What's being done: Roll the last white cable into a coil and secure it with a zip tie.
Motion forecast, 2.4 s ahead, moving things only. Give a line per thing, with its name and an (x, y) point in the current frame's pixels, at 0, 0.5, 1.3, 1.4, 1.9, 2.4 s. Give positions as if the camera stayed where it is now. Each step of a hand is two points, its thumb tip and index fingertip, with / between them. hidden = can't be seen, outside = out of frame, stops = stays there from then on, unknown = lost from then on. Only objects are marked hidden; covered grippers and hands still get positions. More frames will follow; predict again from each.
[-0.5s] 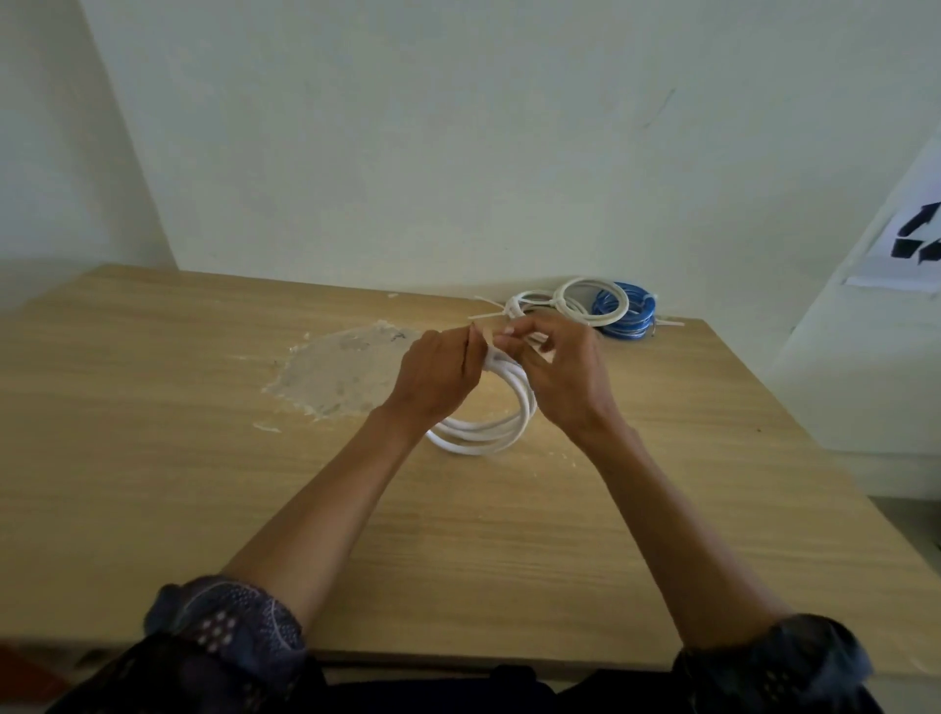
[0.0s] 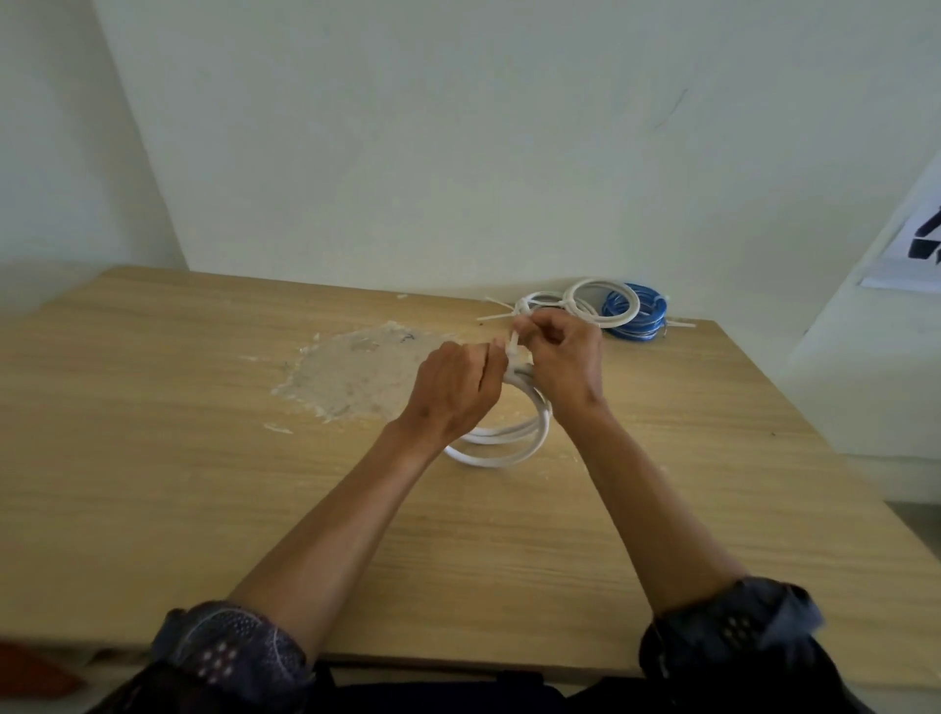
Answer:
white cable coil with zip tie: (497, 417) (482, 406) (492, 414) (495, 413) (490, 386) (594, 285)
left hand: (497, 336)/(487, 380) (474, 340)/(472, 356) (470, 343)/(458, 394) (463, 344)/(454, 392) (449, 338)/(447, 377) (500, 386)/(481, 359)
right hand: (515, 320)/(513, 327) (494, 331)/(492, 330) (503, 360)/(516, 377) (501, 359)/(513, 373) (520, 382)/(524, 396) (619, 290)/(607, 313)

